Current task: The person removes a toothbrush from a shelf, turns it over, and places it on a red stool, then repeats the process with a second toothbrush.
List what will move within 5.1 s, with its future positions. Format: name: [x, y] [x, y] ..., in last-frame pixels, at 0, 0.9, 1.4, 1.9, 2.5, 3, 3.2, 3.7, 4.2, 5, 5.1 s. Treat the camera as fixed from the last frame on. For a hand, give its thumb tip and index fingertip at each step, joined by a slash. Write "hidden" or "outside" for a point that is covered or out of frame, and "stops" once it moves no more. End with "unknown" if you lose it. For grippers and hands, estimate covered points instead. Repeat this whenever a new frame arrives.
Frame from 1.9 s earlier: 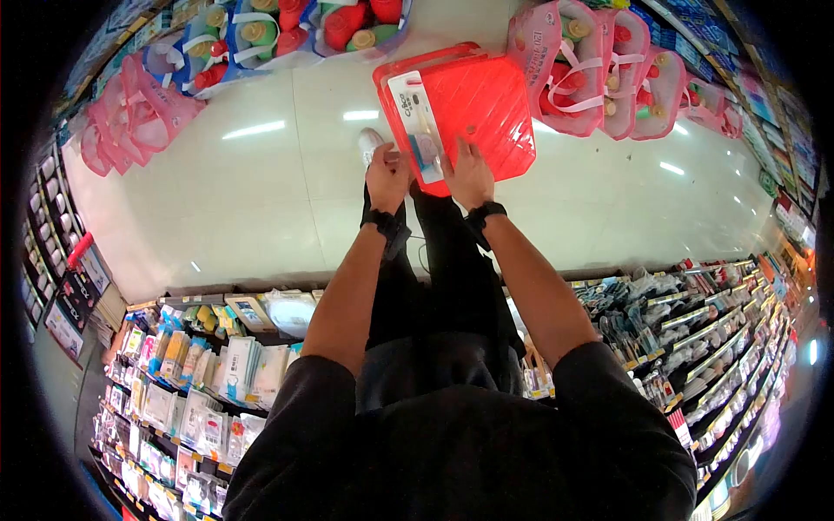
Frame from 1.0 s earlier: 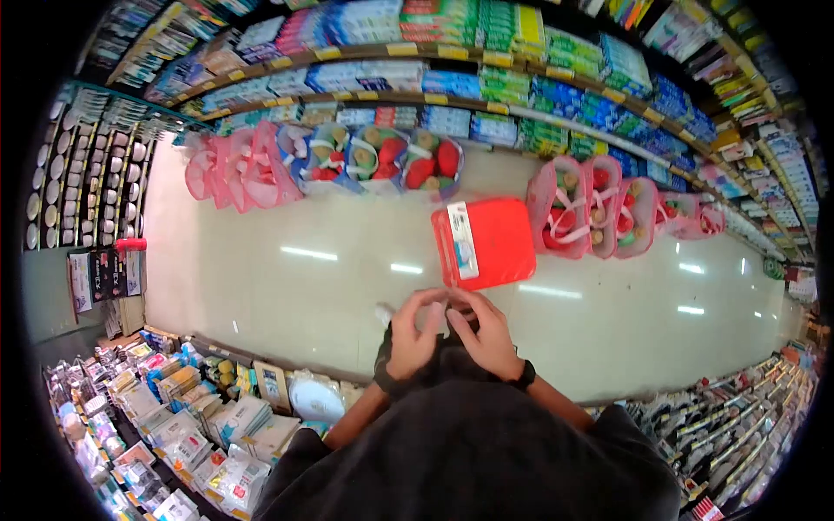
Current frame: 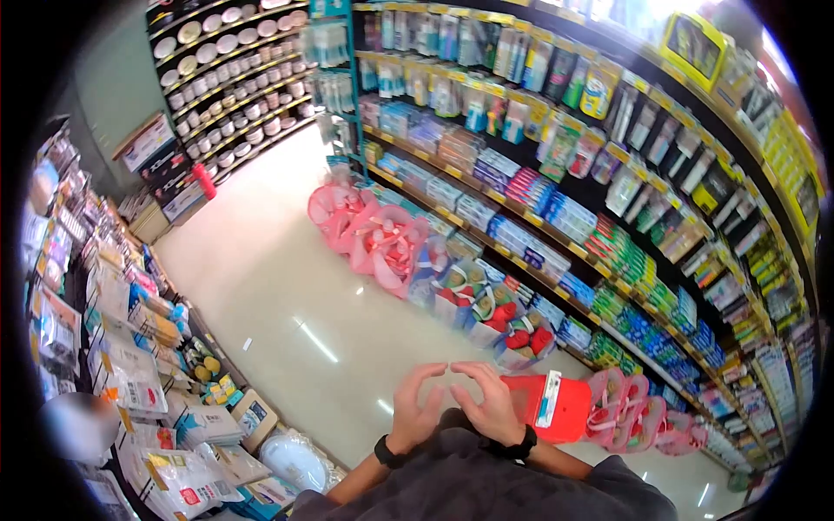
left hand: [439, 386]/[443, 367] [324, 223]/[329, 211] [305, 165]/[307, 152] [291, 149]/[295, 136] [307, 108]/[313, 105] [337, 88]/[342, 83] [349, 80]/[354, 75] [379, 39]/[387, 40] [403, 31]/[414, 35] [410, 32]/[422, 36] [409, 32]/[422, 36]
right hand: [455, 389]/[456, 366] [350, 204]/[343, 197] [310, 158]/[309, 148] [296, 141]/[299, 137] [329, 104]/[331, 103] [344, 85]/[346, 82] [356, 78]/[360, 76] [385, 42]/[395, 40] [408, 32]/[422, 36] [417, 32]/[429, 39] [416, 32]/[428, 39]

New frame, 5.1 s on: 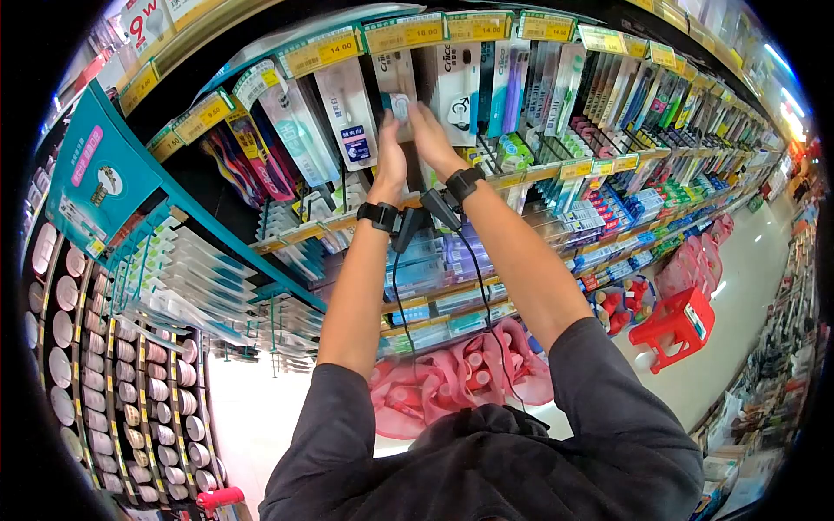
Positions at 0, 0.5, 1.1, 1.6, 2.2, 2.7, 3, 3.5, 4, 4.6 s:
cream toothbrush in white and teal package: [397, 92] [398, 95] [398, 100] [401, 103] [412, 121] [522, 207] [643, 291] [715, 389] [732, 437] [762, 413]
left hand: [393, 111]/[405, 104] [392, 119]/[405, 110] [387, 131]/[398, 121] [388, 146]/[393, 130] [399, 176]/[400, 149] [501, 282]/[506, 251] [612, 349]/[619, 321] [686, 427]/[693, 409] [718, 454]/[719, 449] [745, 429]/[754, 419]
right hand: [412, 103]/[417, 102] [415, 107]/[413, 109] [426, 112]/[409, 117] [433, 118]/[412, 130] [458, 149]/[434, 154] [552, 274]/[539, 256] [646, 356]/[640, 334] [703, 439]/[699, 420] [714, 465]/[720, 456] [750, 435]/[753, 431]

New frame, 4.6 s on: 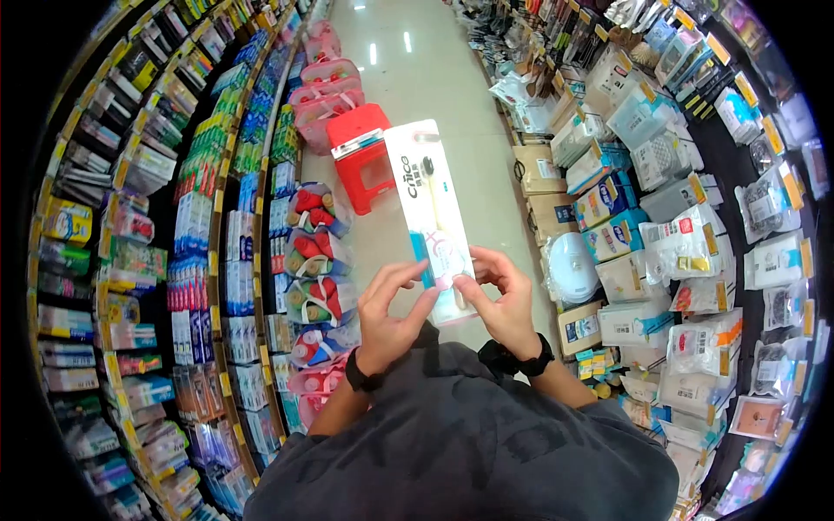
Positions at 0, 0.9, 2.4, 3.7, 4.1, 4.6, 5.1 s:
cream toothbrush in white and teal package: [431, 219] [463, 48] [374, 7] [311, 62] [334, 110] [356, 136] [355, 143]
left hand: [431, 292]/[424, 262] [471, 81]/[461, 55] [392, 15]/[371, 9] [338, 47]/[323, 57] [351, 97]/[343, 106] [369, 124]/[367, 133] [366, 131]/[363, 140]
right hand: [456, 281]/[464, 249] [489, 72]/[492, 60] [397, 7]/[395, 2] [329, 41]/[323, 44] [344, 94]/[342, 96] [366, 123]/[365, 123] [362, 131]/[361, 131]

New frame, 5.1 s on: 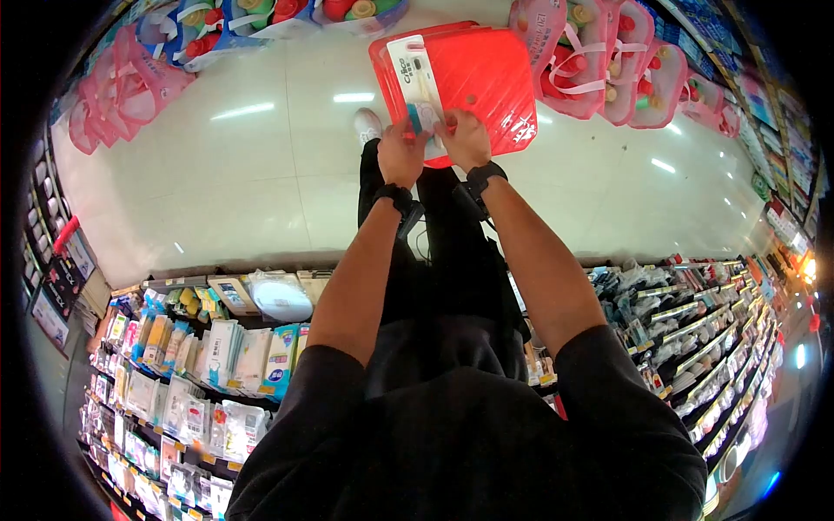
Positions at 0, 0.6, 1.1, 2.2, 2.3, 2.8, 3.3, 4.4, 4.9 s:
left hand: [427, 132]/[412, 120] [424, 130]/[411, 116] [417, 134]/[396, 113] [226, 472]/[215, 470] [205, 478]/[194, 476] [161, 482]/[151, 475] [83, 430]/[74, 420] unknown
right hand: [434, 123]/[445, 117] [432, 122]/[443, 115] [441, 130]/[467, 107] [293, 435]/[294, 414] [252, 446]/[248, 429] [187, 468]/[173, 460] [96, 425]/[82, 415] unknown

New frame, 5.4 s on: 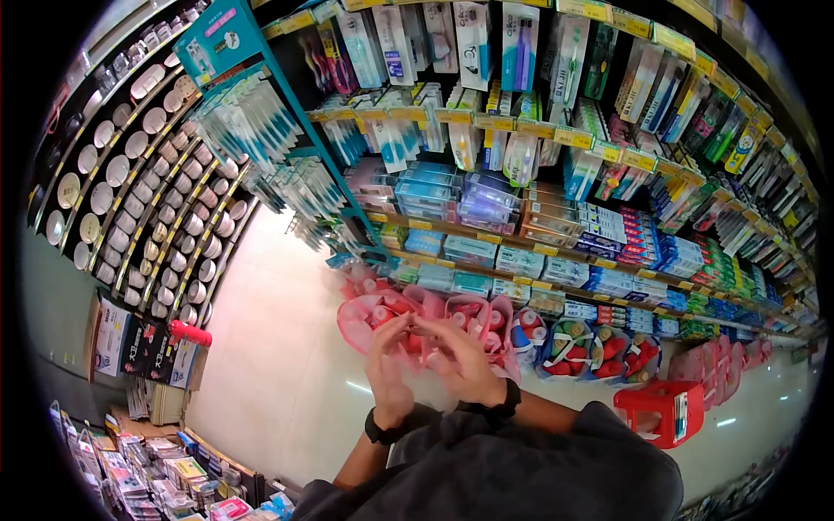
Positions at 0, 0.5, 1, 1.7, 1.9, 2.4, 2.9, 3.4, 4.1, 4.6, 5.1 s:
pink toothbrush in white and teal package: [440, 39] [440, 39] [440, 39] [440, 39] [440, 39] [435, 32] [436, 34] [432, 34] [418, 36] [402, 40] [403, 91]
left hand: [389, 353]/[403, 321] [367, 268]/[377, 241] [349, 214]/[370, 201] [387, 90]/[406, 90] [404, 69]/[421, 67] [417, 42]/[431, 49] [419, 46]/[431, 55] [412, 47]/[428, 56] [394, 56]/[419, 63] [376, 66]/[405, 69] [374, 136]/[401, 135]
right hand: [426, 355]/[418, 320] [375, 281]/[384, 241] [352, 237]/[374, 203] [394, 101]/[407, 88] [410, 62]/[415, 61] [430, 49]/[458, 46] [434, 54]/[458, 49] [427, 59]/[453, 50] [414, 69]/[439, 61] [395, 81]/[424, 69] [396, 152]/[425, 131]

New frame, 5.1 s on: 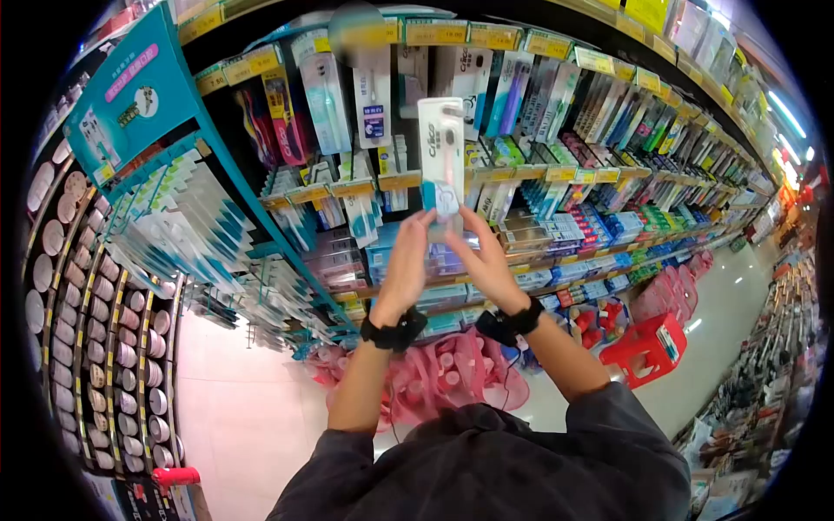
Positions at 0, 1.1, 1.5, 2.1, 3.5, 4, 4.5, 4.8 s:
pink toothbrush in white and teal package: [443, 163] [681, 400] [719, 445] [738, 448] [768, 390] [767, 360] [759, 317] [753, 304]
left hand: [416, 226]/[433, 214] [631, 435]/[638, 408] [672, 474]/[684, 448] [701, 469]/[712, 447] [747, 408]/[752, 394] [752, 382]/[753, 368] [748, 340]/[746, 327] [744, 326]/[741, 315]
right hand: [448, 240]/[462, 206] [647, 440]/[662, 417] [682, 479]/[696, 462] [707, 475]/[717, 466] [755, 410]/[756, 407] [757, 381]/[757, 378] [754, 335]/[753, 334] [749, 323]/[748, 321]

